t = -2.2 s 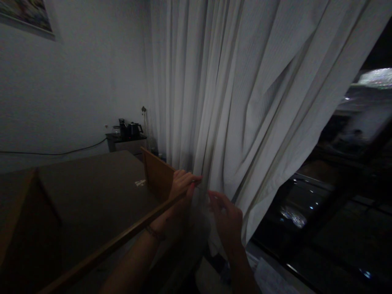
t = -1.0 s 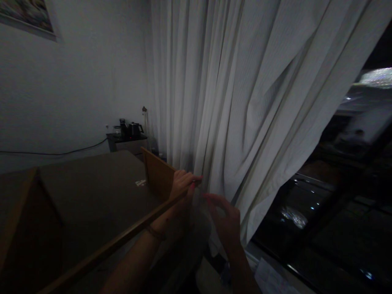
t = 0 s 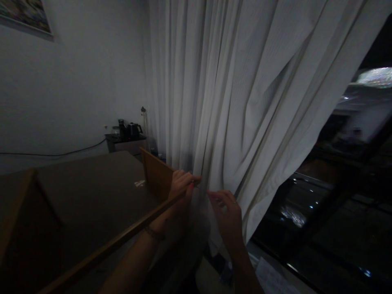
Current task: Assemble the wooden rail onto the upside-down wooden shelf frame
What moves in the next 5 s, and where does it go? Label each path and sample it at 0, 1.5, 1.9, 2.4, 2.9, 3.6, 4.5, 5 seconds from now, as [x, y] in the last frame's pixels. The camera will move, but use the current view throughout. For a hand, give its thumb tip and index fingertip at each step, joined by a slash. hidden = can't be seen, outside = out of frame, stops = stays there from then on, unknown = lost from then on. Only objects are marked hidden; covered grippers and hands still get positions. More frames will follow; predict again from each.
right hand: [211, 196]/[207, 194] [208, 201]/[203, 196] [211, 197]/[207, 189] [211, 197]/[206, 193] [211, 196]/[207, 192] [209, 196]/[207, 188] [209, 197]/[204, 188] [208, 193]/[209, 183]

